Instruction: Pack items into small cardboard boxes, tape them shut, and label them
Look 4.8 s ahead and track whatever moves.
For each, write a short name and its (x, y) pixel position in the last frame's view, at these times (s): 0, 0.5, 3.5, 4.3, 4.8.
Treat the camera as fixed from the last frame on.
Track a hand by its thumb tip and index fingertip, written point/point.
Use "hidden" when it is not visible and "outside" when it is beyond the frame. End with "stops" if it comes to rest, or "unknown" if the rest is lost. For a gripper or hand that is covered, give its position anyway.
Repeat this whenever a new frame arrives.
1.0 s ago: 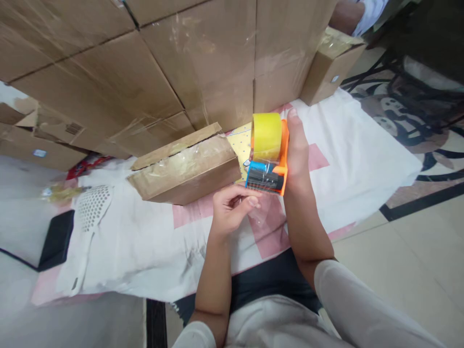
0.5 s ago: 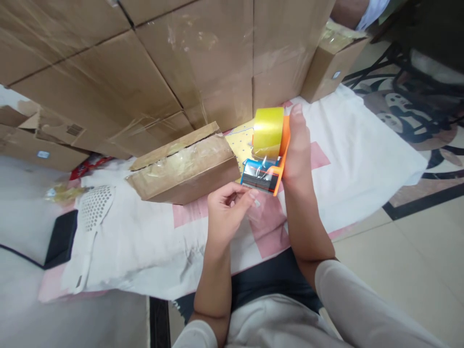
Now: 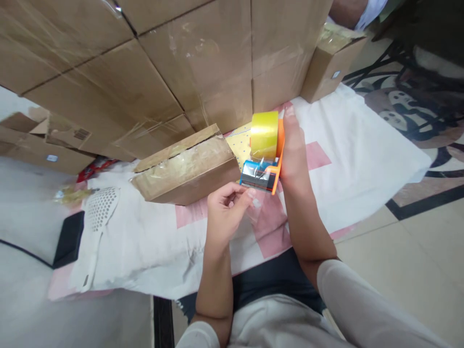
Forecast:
orange tape dispenser with yellow roll: (264, 153) (261, 153) (258, 155) stops
strip of clear tape: hidden hidden (254, 201) (252, 201) (272, 195)
left hand: (255, 188)/(252, 198) (257, 189)/(251, 197) (258, 187)/(252, 192) (252, 185)/(249, 189) (282, 193)/(280, 197)
right hand: (297, 101)/(272, 140) (293, 103)/(266, 137) (287, 108)/(253, 136) (262, 117)/(243, 136) (261, 120)/(243, 141)

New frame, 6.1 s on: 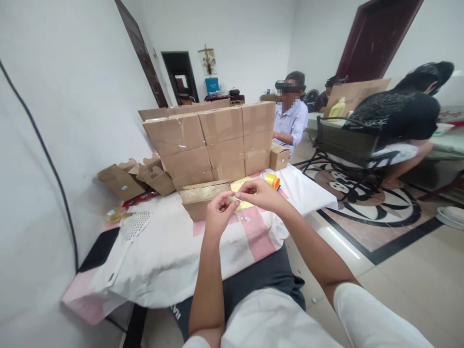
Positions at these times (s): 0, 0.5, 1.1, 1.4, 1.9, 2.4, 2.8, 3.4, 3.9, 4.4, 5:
small brown cardboard box: (201, 199) (201, 199) (213, 201) (211, 203) (211, 202) (212, 202) (214, 201) (211, 201) (210, 200) (210, 200) (206, 201)
strip of clear tape: (237, 199) (219, 201) (182, 190) (189, 192) (186, 195) (187, 198) hidden hidden hidden hidden hidden
left hand: (240, 201)/(235, 196) (215, 204)/(208, 192) (190, 195)/(186, 186) (190, 195)/(188, 192) (187, 201)/(188, 198) (187, 203)/(188, 199) (187, 204)/(188, 198) (186, 204)/(187, 198) (186, 204)/(186, 198) (186, 205)/(185, 199) (184, 212)/(177, 207)
right hand: (235, 196)/(239, 200) (219, 195)/(223, 199) (180, 185)/(185, 186) (187, 187)/(191, 189) (190, 189)/(192, 191) (186, 189)/(192, 185) (187, 191)/(192, 186) (185, 194)/(192, 190) (184, 191)/(190, 188) (195, 194)/(186, 191) (245, 192)/(241, 191)

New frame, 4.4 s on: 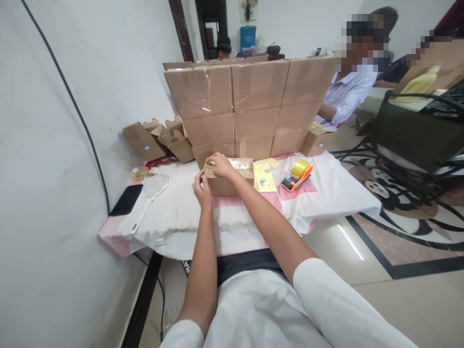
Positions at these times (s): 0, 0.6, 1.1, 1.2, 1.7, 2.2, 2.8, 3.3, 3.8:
small brown cardboard box: (229, 177) (226, 176) (224, 176) (224, 176) (220, 178) (219, 177) (215, 181) (221, 177) (218, 178)
small blue-edged label sticker: hidden (269, 173) (265, 173) (265, 173) (260, 175) (250, 177) (251, 174) stops
left hand: (204, 177)/(204, 171) (201, 183)/(195, 177) (200, 184)/(197, 181) (200, 185)/(196, 181) (202, 184)/(200, 189) (206, 180)/(204, 182) (203, 181)/(197, 174) (214, 176)/(206, 166) (212, 175)/(203, 167)
right hand: (215, 167)/(206, 162) (268, 175)/(264, 173) (263, 174)/(262, 176) (264, 169)/(266, 172) (261, 173)/(258, 175) (254, 179)/(252, 184) (256, 181)/(248, 178) (254, 177)/(250, 175) (254, 177)/(249, 172)

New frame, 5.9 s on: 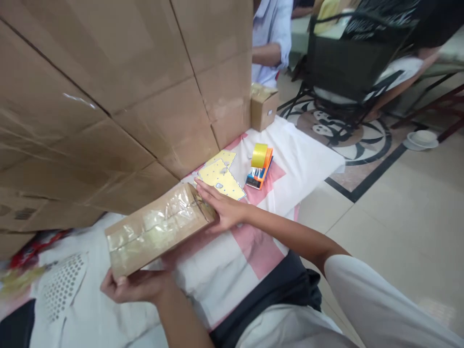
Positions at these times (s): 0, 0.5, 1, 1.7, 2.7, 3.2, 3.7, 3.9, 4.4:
small brown cardboard box: (160, 230) (215, 225) (338, 151) (279, 115) (268, 109) stops
large taped cardboard divider: (130, 102) (130, 102) (130, 102) (130, 102) (179, 91) (172, 95) (175, 86) stops
small brown cardboard box: hidden (44, 202) (44, 202) (44, 202) (44, 202) (44, 202) (35, 197) (29, 195) outside
left hand: (125, 274)/(116, 273) (122, 281)/(119, 263) (120, 275)/(124, 258) (140, 235)/(139, 229) (92, 196)/(83, 185) (89, 195)/(84, 184) (68, 195)/outside (72, 190)/outside outside
right hand: (204, 236)/(195, 185) (250, 252)/(258, 176) (341, 174)/(399, 145) (277, 137)/(310, 110) (225, 83)/(248, 66) unknown

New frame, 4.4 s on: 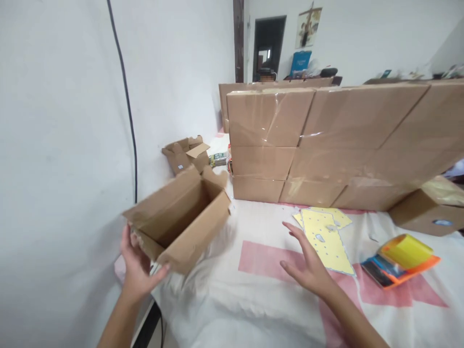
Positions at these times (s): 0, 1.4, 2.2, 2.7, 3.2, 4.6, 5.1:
small brown cardboard box: (181, 220) (250, 219) (261, 233) (267, 235) (264, 234) (252, 223) (250, 222)
red rice cracker packet: hidden (209, 166) (222, 195) (271, 216) (267, 214) (264, 222) (258, 220)
left hand: (170, 262)/(127, 229) (200, 160)/(201, 159) (176, 158)/(188, 157) (243, 200)/(248, 196) (243, 198)/(241, 193) (224, 218)/(223, 199) (230, 222)/(225, 204)
right hand: (281, 258)/(286, 225) (270, 253)/(284, 212) (294, 242)/(288, 237) (299, 246)/(300, 245) (297, 244)/(297, 241) (291, 248)/(288, 223) (291, 252)/(286, 221)

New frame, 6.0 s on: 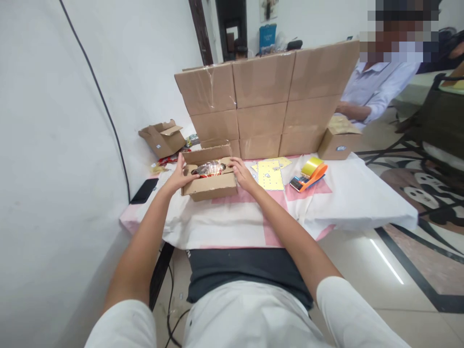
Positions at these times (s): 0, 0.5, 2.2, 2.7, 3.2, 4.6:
orange tape dispenser with yellow roll: (309, 175) (309, 175) (305, 173) (291, 170) (280, 170) (289, 178)
left hand: (200, 175)/(188, 154) (209, 177)/(204, 165) (224, 174)/(220, 160) (270, 169)/(267, 164) (278, 175)/(276, 179) (282, 200)/(280, 199)
right hand: (234, 166)/(227, 166) (233, 166)/(232, 154) (306, 167)/(307, 176) (301, 165)/(297, 175) (291, 164)/(287, 175) (305, 167)/(299, 176)

